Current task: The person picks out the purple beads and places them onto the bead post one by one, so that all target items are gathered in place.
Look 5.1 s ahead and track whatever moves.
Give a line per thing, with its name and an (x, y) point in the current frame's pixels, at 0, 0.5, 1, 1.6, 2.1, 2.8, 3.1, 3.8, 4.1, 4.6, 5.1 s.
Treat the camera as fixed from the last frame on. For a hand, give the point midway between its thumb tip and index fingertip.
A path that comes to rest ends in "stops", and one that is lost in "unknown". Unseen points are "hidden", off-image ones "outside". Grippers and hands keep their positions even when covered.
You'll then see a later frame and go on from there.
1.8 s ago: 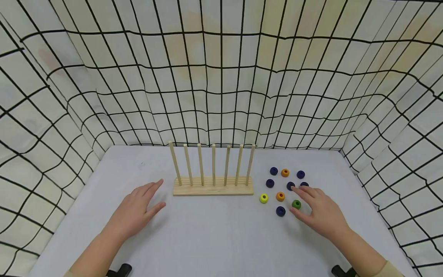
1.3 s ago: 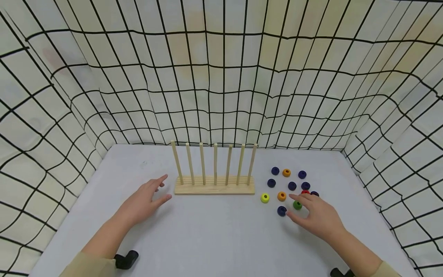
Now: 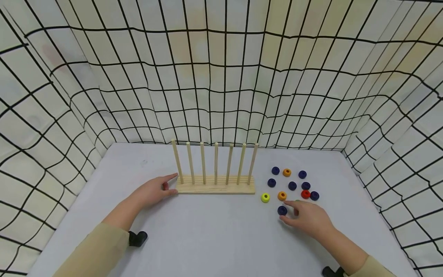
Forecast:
dark purple bead: (282, 211) (282, 211) (282, 210) (283, 207) (284, 203) (282, 197) (281, 192) (277, 182) (275, 178) (273, 171) (270, 162)
right hand: (272, 211) (272, 210) (272, 212) (274, 209) (275, 204) (273, 197) (271, 193) (268, 184) (268, 179) (264, 172) (261, 163)

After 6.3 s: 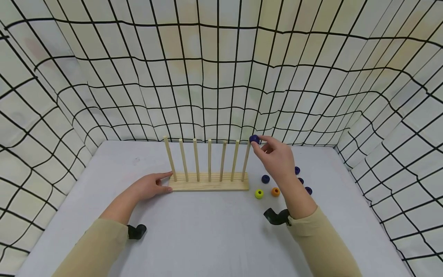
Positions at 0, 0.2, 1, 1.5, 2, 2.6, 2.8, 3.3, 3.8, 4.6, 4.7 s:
dark purple bead: (254, 139) (253, 139) (249, 141) (250, 142) (250, 142) (250, 142) (250, 142) (243, 179) stops
right hand: (245, 141) (245, 140) (240, 141) (240, 142) (241, 142) (241, 142) (241, 142) (241, 142) (243, 143) (252, 152) (253, 154)

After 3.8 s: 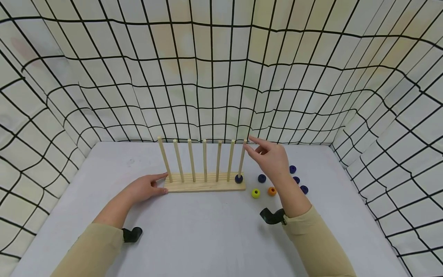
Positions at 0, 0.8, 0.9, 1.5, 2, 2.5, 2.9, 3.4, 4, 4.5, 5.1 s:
dark purple bead: (262, 178) (262, 178) (262, 178) (262, 178) (262, 178) (262, 178) (262, 177) (262, 178) (263, 174) (260, 170) (259, 165)
right hand: (238, 143) (247, 152) (248, 153) (252, 164) (253, 173) (253, 177) (254, 178) (254, 178) (255, 173) (253, 171) (251, 167)

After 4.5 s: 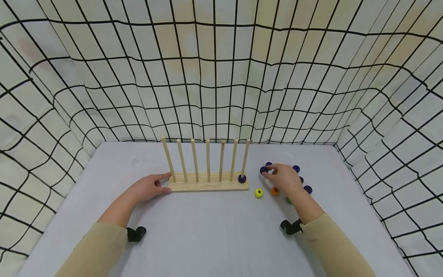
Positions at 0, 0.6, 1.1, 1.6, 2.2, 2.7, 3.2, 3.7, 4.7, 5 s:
dark purple bead: (264, 170) (263, 165) (262, 160) (263, 155) (262, 149) (261, 145) (257, 140) (253, 139) (248, 140) (248, 141)
right hand: (256, 171) (255, 166) (254, 161) (255, 156) (254, 149) (253, 146) (249, 142) (245, 140) (240, 140) (240, 141)

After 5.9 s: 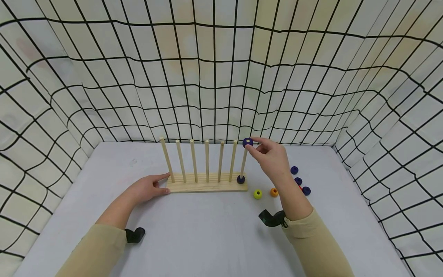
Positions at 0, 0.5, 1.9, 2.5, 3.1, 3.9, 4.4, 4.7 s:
dark purple bead: (248, 143) (248, 143) (241, 176) stops
right hand: (240, 143) (240, 142) (244, 144) (250, 150) (261, 156) (278, 169) (289, 186) (293, 197)

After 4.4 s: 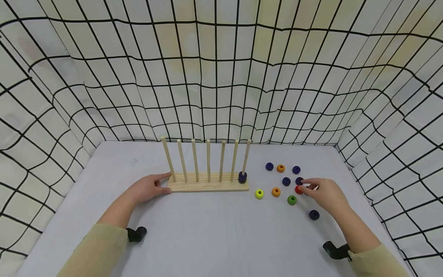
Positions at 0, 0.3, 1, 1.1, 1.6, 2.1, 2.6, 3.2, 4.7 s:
dark purple bead: (314, 215) (314, 215) (314, 215) (314, 215) (314, 215) (314, 215) (313, 214) (309, 210) (292, 197)
right hand: (291, 186) (295, 197) (298, 213) (298, 214) (301, 216) (303, 216) (303, 214) (299, 211) (283, 198)

